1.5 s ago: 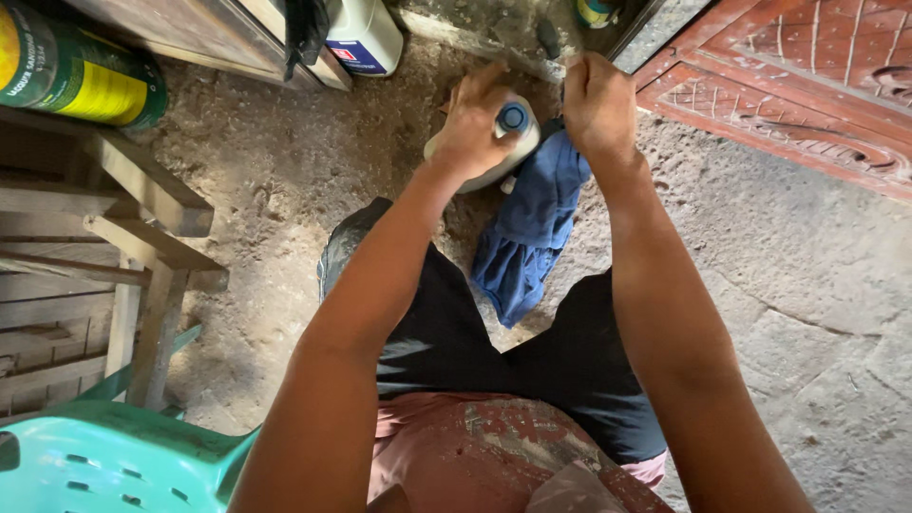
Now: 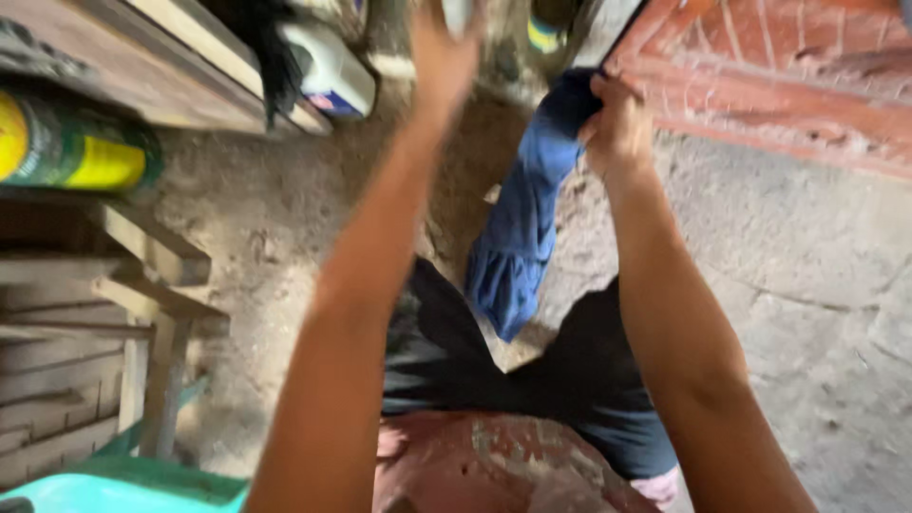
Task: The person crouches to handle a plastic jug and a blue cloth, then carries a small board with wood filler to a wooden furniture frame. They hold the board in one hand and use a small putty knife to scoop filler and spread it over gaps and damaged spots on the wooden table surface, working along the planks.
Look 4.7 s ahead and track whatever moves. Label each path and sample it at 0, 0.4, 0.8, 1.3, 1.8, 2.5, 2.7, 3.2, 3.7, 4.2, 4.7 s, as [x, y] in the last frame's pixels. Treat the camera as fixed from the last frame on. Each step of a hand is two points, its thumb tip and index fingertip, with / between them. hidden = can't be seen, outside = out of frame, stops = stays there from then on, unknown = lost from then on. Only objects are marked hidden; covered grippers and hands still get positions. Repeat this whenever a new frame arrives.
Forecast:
blue cloth: [527, 207] [481, 262] [505, 194] [493, 240] [485, 228] [464, 204] [497, 234] [523, 224] [522, 221] [523, 225] [532, 213]
right hand: [579, 82]/[575, 88] [470, 117]/[474, 118] [544, 83]/[520, 87] [507, 79]/[496, 84] [522, 89]/[496, 87] [552, 91]/[470, 103] [609, 73]/[492, 73] [672, 17]/outside [574, 45]/[562, 47] [593, 38]/[595, 36] [598, 46]/[583, 61]

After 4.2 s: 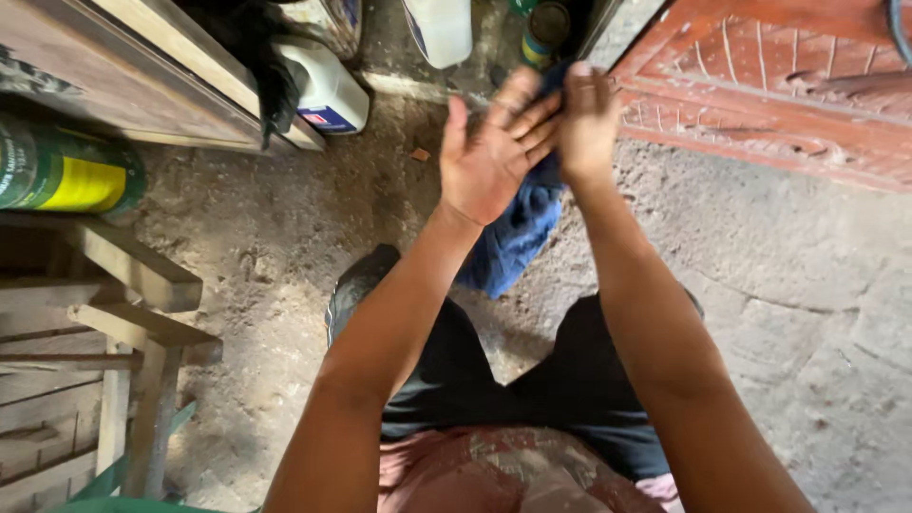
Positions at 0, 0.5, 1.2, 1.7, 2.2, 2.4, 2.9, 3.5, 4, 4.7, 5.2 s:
blue cloth: [516, 228] [525, 217] [534, 199] [525, 214] [513, 245] [508, 237] [508, 203] [476, 178] [568, 183] [529, 237] [596, 165]
left hand: [445, 101]/[525, 81] [432, 102]/[501, 75] [425, 102]/[499, 84] [453, 100]/[501, 100] [491, 109]/[531, 105] [439, 104]/[529, 95] [450, 122]/[476, 100] [517, 189]/[535, 158] [552, 190]/[571, 157] [508, 106]/[555, 102] [576, 219]/[552, 80]
right hand: [572, 72]/[573, 69] [576, 80]/[564, 91] [590, 74]/[572, 80] [581, 77]/[566, 98] [522, 113]/[531, 101] [524, 106]/[526, 101] [441, 198]/[440, 186] [530, 120]/[537, 126] [589, 88]/[583, 93] [555, 138]/[549, 128] [707, 65]/[678, 62]

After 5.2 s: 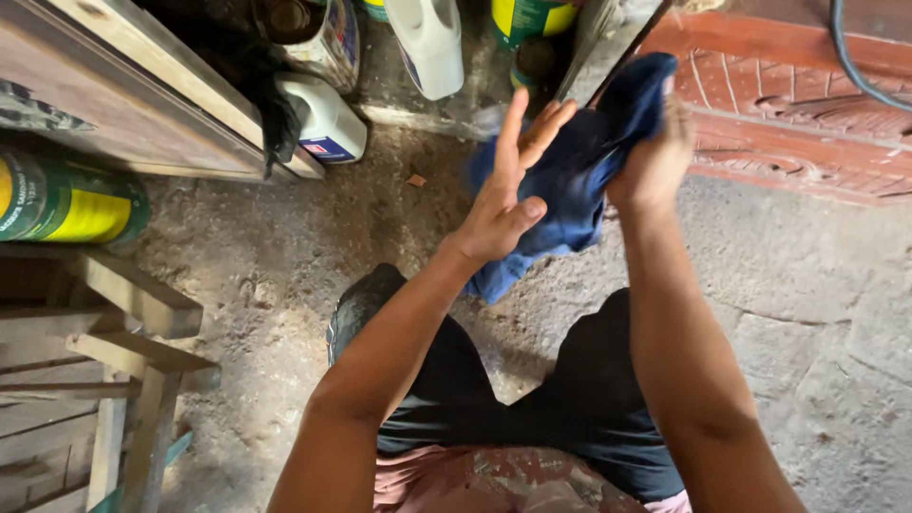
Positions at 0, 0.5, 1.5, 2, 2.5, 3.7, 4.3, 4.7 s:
blue cloth: [567, 178] [545, 210] [521, 223] [482, 188] [467, 240] [459, 119] [439, 173] hidden
left hand: [543, 217]/[519, 106] [513, 156]/[515, 86] [442, 120]/[529, 122] [333, 117]/[383, 86] [357, 114]/[417, 66] [503, 116]/[517, 96] [470, 171]/[511, 155] [526, 10]/outside
right hand: [652, 89]/[629, 88] [597, 81]/[572, 101] [543, 104]/[539, 129] [420, 182]/[423, 172] [474, 142]/[476, 142] [597, 74]/[499, 92] outside outside

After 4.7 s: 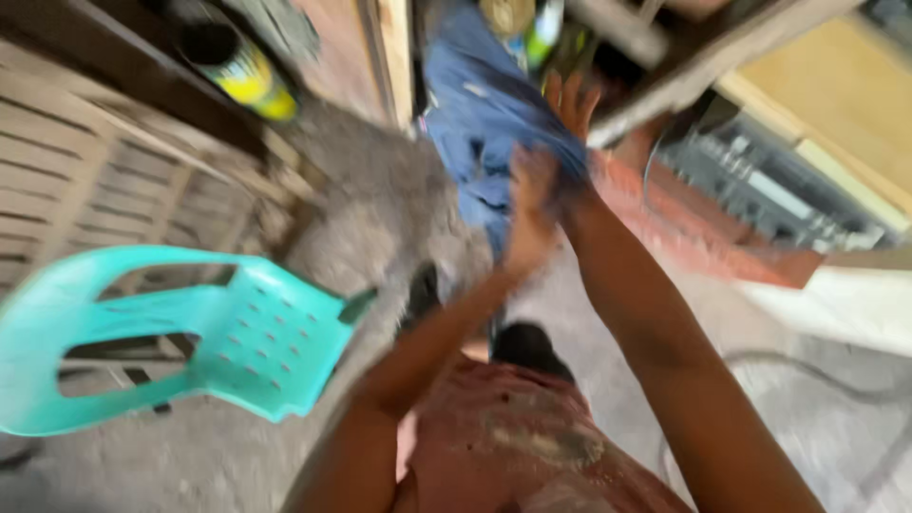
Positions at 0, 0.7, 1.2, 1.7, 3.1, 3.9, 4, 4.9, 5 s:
blue cloth: [487, 128] [509, 193] [421, 28] outside [642, 71] hidden hidden hidden hidden
left hand: [560, 191]/[559, 159] [539, 72]/[527, 101] outside [633, 46]/[664, 19] [704, 393]/[690, 381] outside outside outside outside
right hand: [519, 117]/[527, 89] [511, 157]/[509, 88] [469, 87]/[465, 29] [601, 82]/[619, 61] [656, 498]/[682, 500] outside outside outside outside

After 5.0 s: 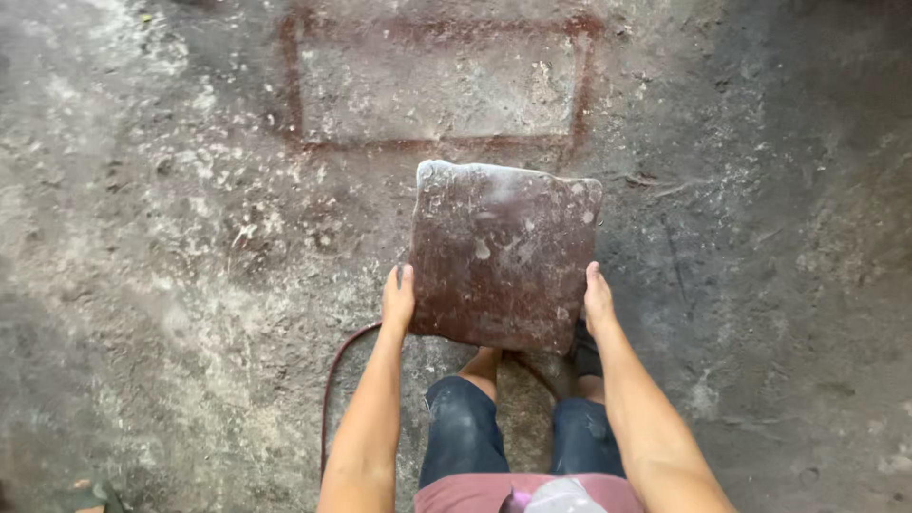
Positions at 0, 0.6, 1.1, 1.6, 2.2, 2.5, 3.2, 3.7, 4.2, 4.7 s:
square brown wooden stool: [503, 256] [498, 269] [551, 67] outside outside outside hidden hidden hidden hidden
left hand: [415, 243]/[395, 246] [364, 227]/[416, 230] outside/[415, 19] outside unknown
right hand: [588, 229]/[564, 237] [656, 230]/[624, 229] outside outside unknown

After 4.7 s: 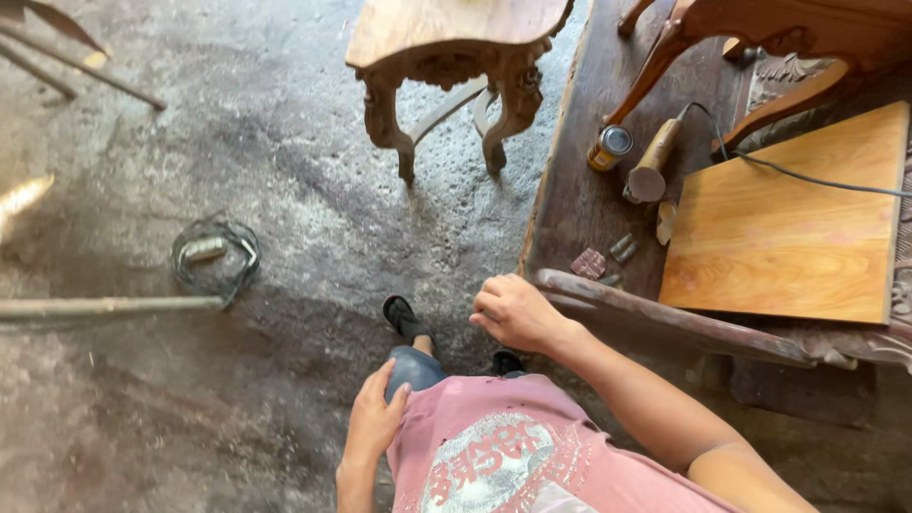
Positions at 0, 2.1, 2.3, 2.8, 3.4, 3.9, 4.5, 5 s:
bunch of sandpaper scraps: [603, 261] [603, 261] [603, 261] [602, 269] [605, 270] [628, 243] [621, 243] [610, 299]
left hand: [406, 385]/[391, 360] [489, 170]/[497, 157] [497, 174]/[501, 161] [506, 185]/[517, 173] [508, 170]/[515, 158] [510, 178]/[525, 164] [497, 184]/[508, 171] [488, 203]/[500, 190]
right hand: [475, 321]/[484, 313] [661, 226]/[657, 225] [651, 243]/[648, 241] [589, 309]/[595, 279] [607, 314]/[594, 305] [618, 260]/[622, 252] [598, 266]/[609, 259] [590, 308]/[606, 307]

